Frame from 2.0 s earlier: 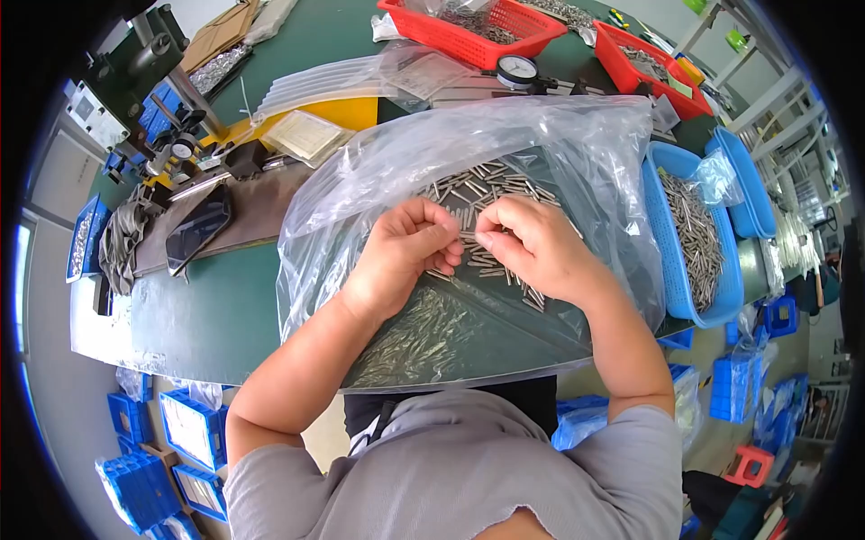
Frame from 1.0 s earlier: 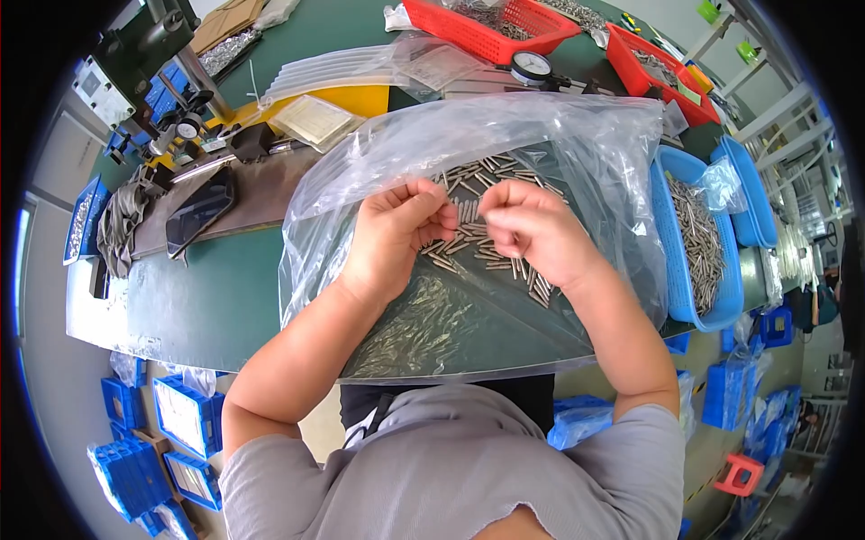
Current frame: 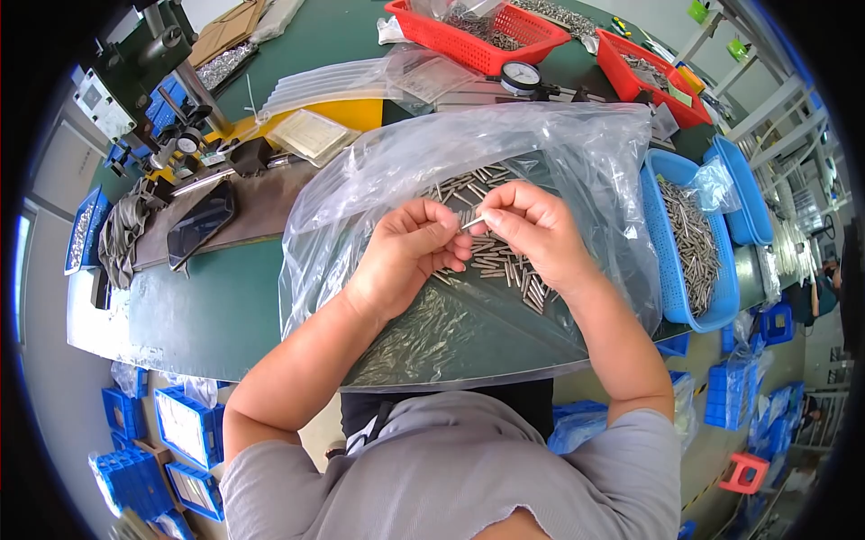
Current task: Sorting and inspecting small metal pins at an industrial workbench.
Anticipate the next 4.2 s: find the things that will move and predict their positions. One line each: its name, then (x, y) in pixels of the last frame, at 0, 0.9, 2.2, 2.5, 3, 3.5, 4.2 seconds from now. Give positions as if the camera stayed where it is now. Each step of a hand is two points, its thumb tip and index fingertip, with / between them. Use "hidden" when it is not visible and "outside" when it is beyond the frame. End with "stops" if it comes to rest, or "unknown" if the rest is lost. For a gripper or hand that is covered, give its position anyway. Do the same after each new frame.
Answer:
left hand: (450, 219)/(454, 222) (426, 201)/(434, 207) (456, 196)/(452, 202) (461, 201)/(455, 206) (460, 203)/(456, 212) (444, 208)/(448, 215) (458, 230)/(462, 233)
right hand: (490, 215)/(482, 213) (522, 179)/(506, 183) (479, 258)/(484, 246) (481, 256)/(484, 243) (478, 256)/(483, 244) (496, 218)/(501, 215) (473, 235)/(479, 238)

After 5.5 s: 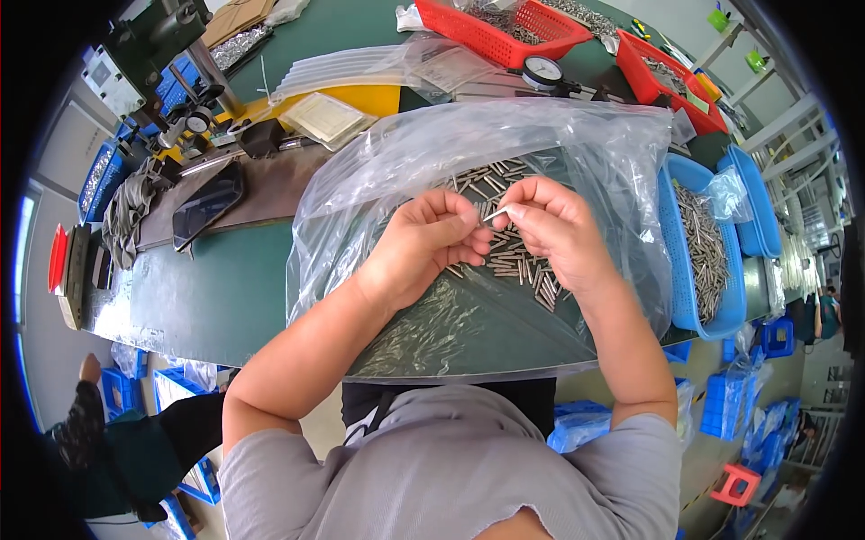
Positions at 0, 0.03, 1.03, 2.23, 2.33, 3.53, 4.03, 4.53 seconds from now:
left hand: (468, 210)/(474, 213) (470, 212)/(475, 213) (465, 206)/(469, 209) (463, 204)/(467, 212) (463, 205)/(468, 211) (442, 184)/(450, 190) (444, 186)/(453, 192) (447, 189)/(453, 194)
right hand: (519, 207)/(508, 204) (517, 209)/(507, 206) (516, 202)/(511, 203) (505, 210)/(508, 208) (504, 212)/(507, 210) (463, 266)/(457, 255) (478, 259)/(476, 246) (475, 266)/(482, 255)

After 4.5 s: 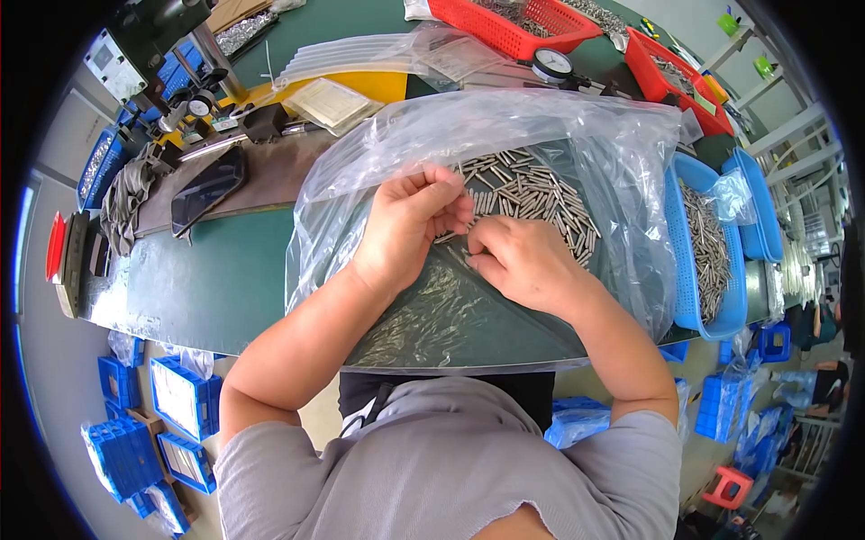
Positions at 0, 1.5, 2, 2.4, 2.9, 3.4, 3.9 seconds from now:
small metal pin: hidden (486, 216) (513, 196) (711, 205) hidden hidden hidden
left hand: (454, 179)/(459, 184) (477, 208)/(479, 210) (462, 209)/(462, 209) (467, 204)/(467, 208) (462, 186)/(463, 189) (454, 182)/(460, 188) (470, 201)/(475, 204)
right hand: (479, 257)/(486, 247) (499, 216)/(498, 216) (535, 197)/(533, 193) (719, 211)/(720, 206) (621, 237)/(622, 224) (482, 253)/(493, 237) (517, 203)/(516, 201)

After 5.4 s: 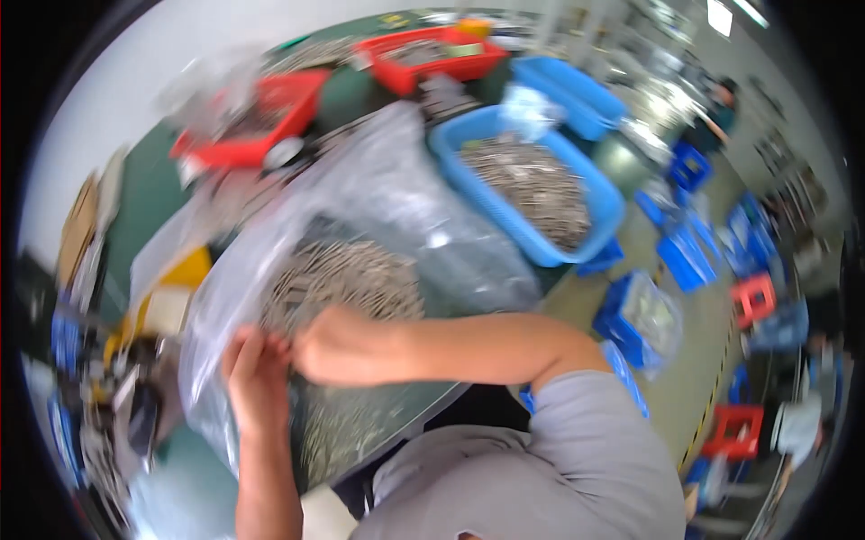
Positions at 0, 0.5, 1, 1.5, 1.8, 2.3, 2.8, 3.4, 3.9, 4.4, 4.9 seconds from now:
left hand: (250, 335)/(254, 333) (254, 341)/(261, 341) (260, 344)/(272, 331) (233, 325)/(250, 312) (229, 313)/(245, 295) (226, 334)/(237, 316) (215, 383)/(218, 384) (242, 334)/(255, 331) (246, 393)/(251, 393) (240, 345)/(244, 321) (225, 374)/(226, 376)
right hand: (325, 359)/(329, 353) (279, 331)/(279, 331) (278, 318)/(278, 320) (256, 325)/(252, 321) (249, 325)/(256, 326) (231, 344)/(235, 330) (247, 344)/(247, 336) (265, 333)/(271, 325) (242, 315)/(242, 311) (243, 337)/(244, 331) (237, 287)/(239, 286)

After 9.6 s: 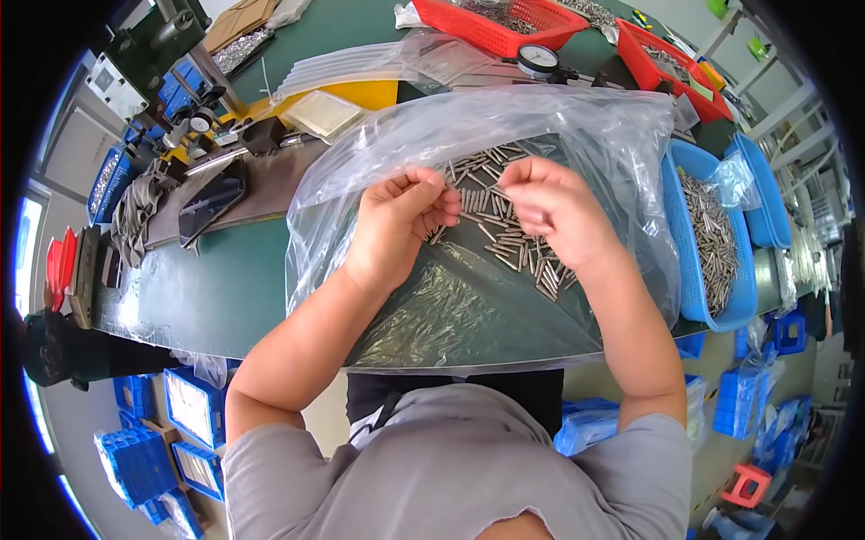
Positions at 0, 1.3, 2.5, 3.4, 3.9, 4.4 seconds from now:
left hand: (434, 176)/(441, 185) (463, 198)/(470, 202) (446, 185)/(453, 190) (462, 197)/(467, 203) (462, 198)/(469, 204) (467, 208)/(470, 210)
right hand: (515, 193)/(508, 190) (502, 189)/(495, 187) (542, 156)/(528, 159) (500, 191)/(498, 190) (494, 197)/(495, 195) (484, 212)/(490, 216)

